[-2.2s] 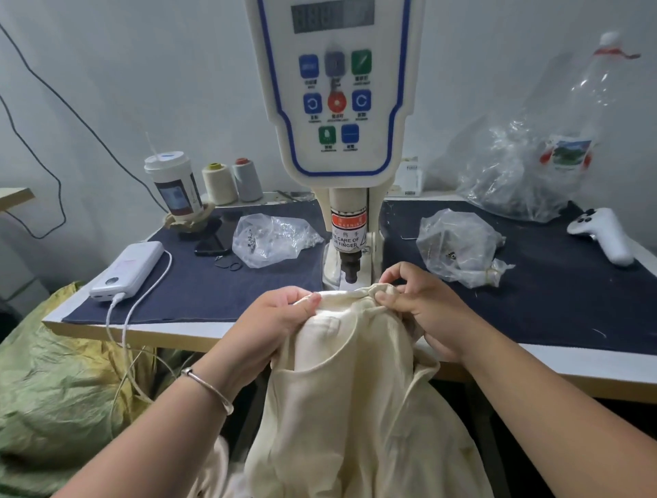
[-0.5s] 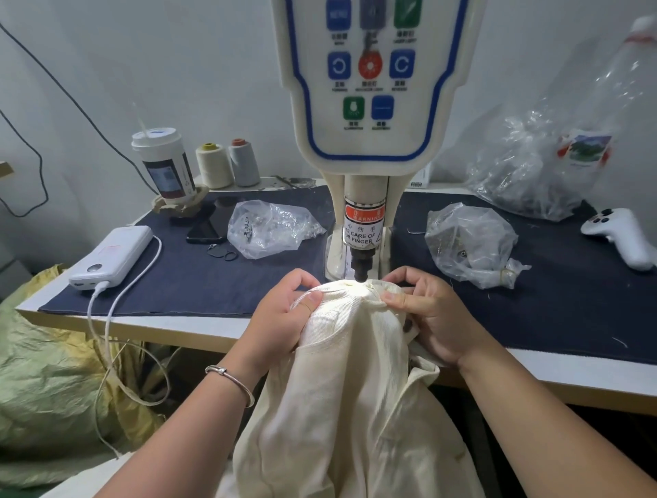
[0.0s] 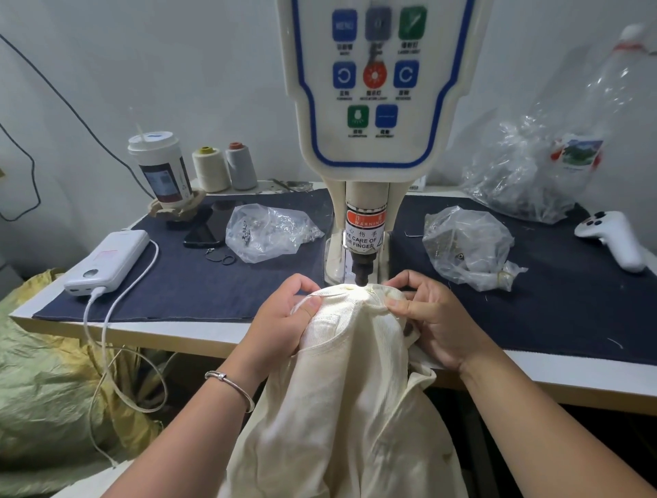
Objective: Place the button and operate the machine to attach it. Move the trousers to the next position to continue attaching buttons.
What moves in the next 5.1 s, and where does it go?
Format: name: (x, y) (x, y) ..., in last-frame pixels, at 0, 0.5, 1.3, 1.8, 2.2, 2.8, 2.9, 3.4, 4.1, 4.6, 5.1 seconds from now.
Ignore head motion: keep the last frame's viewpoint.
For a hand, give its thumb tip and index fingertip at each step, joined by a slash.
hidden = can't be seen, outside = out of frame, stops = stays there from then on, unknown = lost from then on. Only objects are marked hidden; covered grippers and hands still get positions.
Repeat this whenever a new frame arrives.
cream trousers: (347, 395) (349, 398) (358, 409) outside outside outside outside (364, 440) (343, 413) (314, 406) (307, 405)
left hand: (318, 294)/(320, 301) (319, 295)/(319, 302) (324, 291)/(324, 300) (369, 360)/(366, 354) outside/(354, 491) outside outside/(414, 472) (313, 357)/(334, 358) (339, 372)/(277, 375) (317, 312)/(266, 329) (305, 290)/(251, 308)
right hand: (383, 304)/(382, 291) (384, 304)/(382, 292) (392, 304)/(394, 292) (496, 456)/(457, 382) outside/(525, 432) (609, 399)/(504, 354) (595, 391)/(502, 348) (497, 278)/(479, 280) (464, 250)/(460, 250) (465, 251)/(462, 251) (468, 255)/(470, 254)

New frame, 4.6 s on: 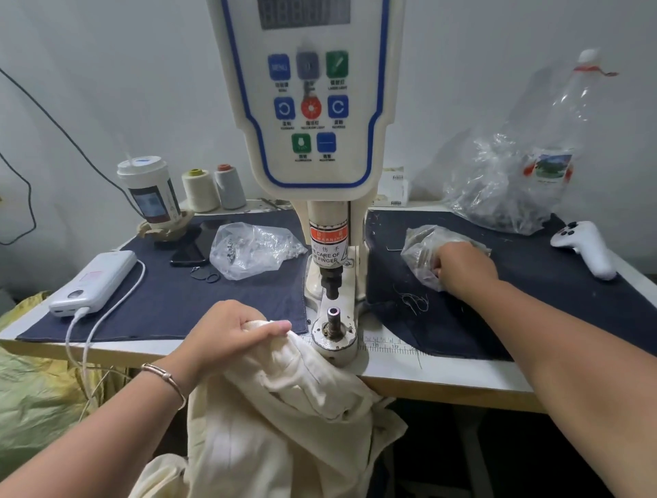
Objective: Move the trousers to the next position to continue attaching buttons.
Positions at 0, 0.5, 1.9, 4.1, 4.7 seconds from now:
cream trousers: (287, 421) (281, 420) (280, 429) (237, 397) (248, 405)
left hand: (291, 326)/(243, 345) (279, 305)/(229, 324) (279, 301)/(228, 321) (249, 313)/(246, 332) (249, 321)/(258, 330)
right hand: (443, 264)/(440, 263) (445, 267)/(448, 266) (340, 304)/(343, 297) (232, 256)/(234, 253) (235, 253)/(237, 250)

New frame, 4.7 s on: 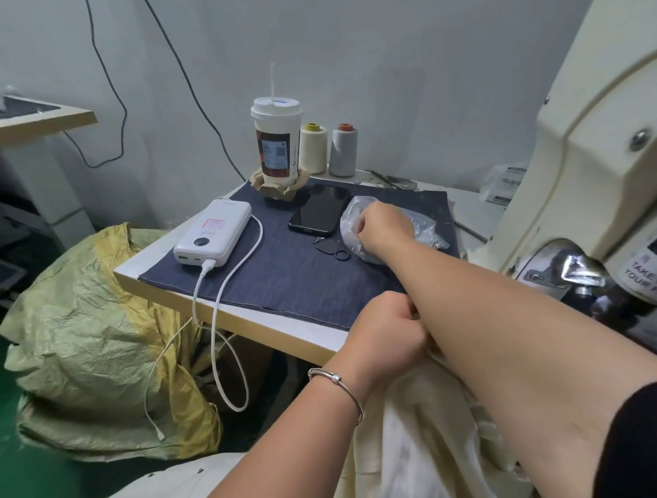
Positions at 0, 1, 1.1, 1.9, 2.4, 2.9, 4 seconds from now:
cream trousers: (421, 436) (455, 471) (461, 466) (442, 455) (460, 470) (454, 476) outside
small metal rivet pin: hidden hidden hidden outside (626, 337) (578, 349) hidden
left hand: (429, 329)/(421, 338) (470, 322)/(425, 326) (462, 317)/(427, 326) (448, 313)/(424, 330) (468, 318)/(430, 329) (464, 317)/(416, 331) unknown
right hand: (366, 230)/(364, 227) (562, 407)/(587, 430) (644, 400)/outside outside (625, 337)/(636, 343) (571, 343)/(605, 348) outside/(650, 446)

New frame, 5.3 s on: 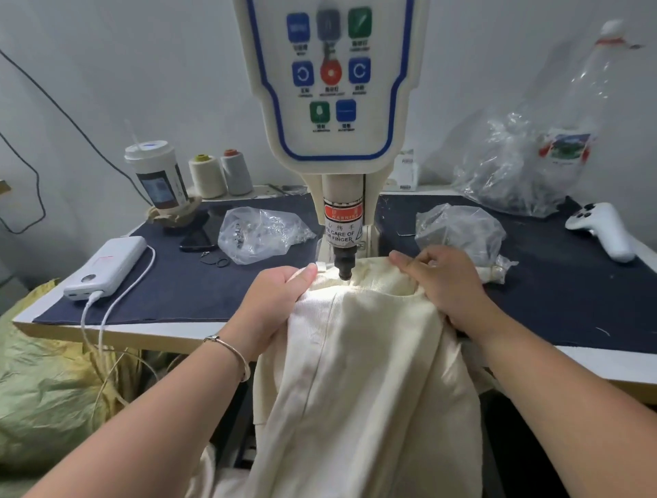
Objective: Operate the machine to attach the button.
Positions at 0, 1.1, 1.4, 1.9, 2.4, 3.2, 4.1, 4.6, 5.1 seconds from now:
cream trousers: (364, 380) (366, 370) (368, 373) (365, 373) (362, 372) (362, 376) (359, 383) (360, 393) (357, 423)
left hand: (316, 262)/(297, 295) (316, 288)/(327, 286) (320, 272)/(334, 294) (317, 274)/(315, 307) (321, 271)/(293, 314) (316, 282)/(293, 316) (315, 288)/(294, 312) (314, 283)/(288, 310) (288, 308)/(301, 321)
right hand: (392, 249)/(409, 275) (413, 293)/(392, 277) (400, 276)/(410, 278) (393, 273)/(415, 291) (393, 277)/(414, 287) (398, 278)/(421, 290) (400, 277)/(419, 286) (404, 272)/(419, 280) (400, 307)/(393, 314)

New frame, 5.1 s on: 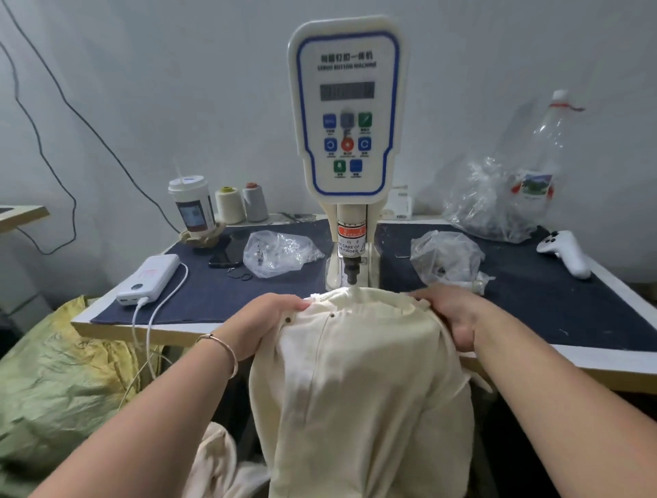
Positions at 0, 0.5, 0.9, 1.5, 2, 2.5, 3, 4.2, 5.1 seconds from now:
cream trousers: (361, 395) (364, 410) (400, 457) (388, 444) (433, 445) (405, 416) (331, 397) (309, 358) (312, 361)
left hand: (308, 306)/(317, 318) (299, 308)/(304, 334) (389, 357)/(378, 361) (274, 348)/(270, 352) (377, 352)/(395, 347) (348, 333)/(346, 336) (282, 329)/(294, 333) (299, 300)/(289, 304) (299, 302)/(288, 303)
right hand: (394, 305)/(389, 310) (366, 316)/(379, 331) (407, 344)/(398, 337) (411, 317)/(430, 341) (401, 340)/(390, 313) (394, 314)/(369, 285) (409, 296)/(408, 293) (439, 272)/(441, 276) (389, 277)/(385, 275)

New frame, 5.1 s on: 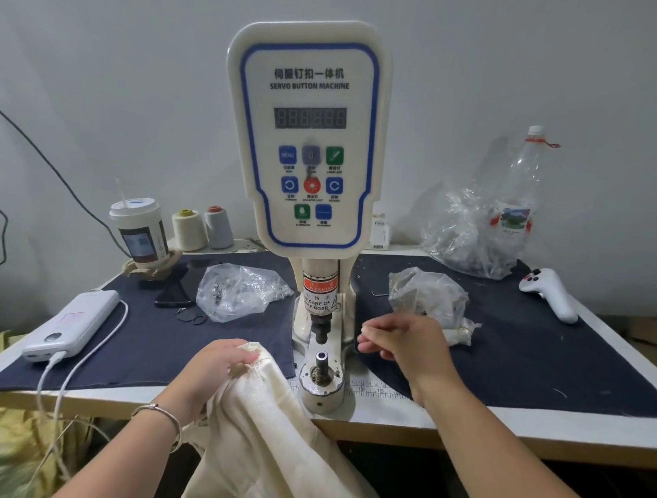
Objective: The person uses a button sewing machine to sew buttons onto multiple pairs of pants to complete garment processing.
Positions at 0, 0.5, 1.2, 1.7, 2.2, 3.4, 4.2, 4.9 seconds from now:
cream trousers: (272, 436) (265, 438) (266, 449) (265, 453) (254, 443) (245, 423) (267, 459) (270, 460)
small metal button cap: (362, 329) (324, 340) (321, 342) hidden hidden hidden hidden hidden
left hand: (259, 358)/(246, 359) (254, 358)/(238, 361) (255, 357)/(238, 360) (254, 357)/(239, 361) (249, 346)/(253, 364) (240, 354)/(260, 355) (252, 356)/(251, 355) (254, 352)/(240, 358)
right hand: (366, 329)/(362, 328) (329, 343)/(326, 332) (341, 347)/(332, 332) (340, 356)/(337, 332) (242, 292)/(229, 292) (222, 286)/(223, 291) (347, 390)/(352, 396) (433, 371)/(429, 371)

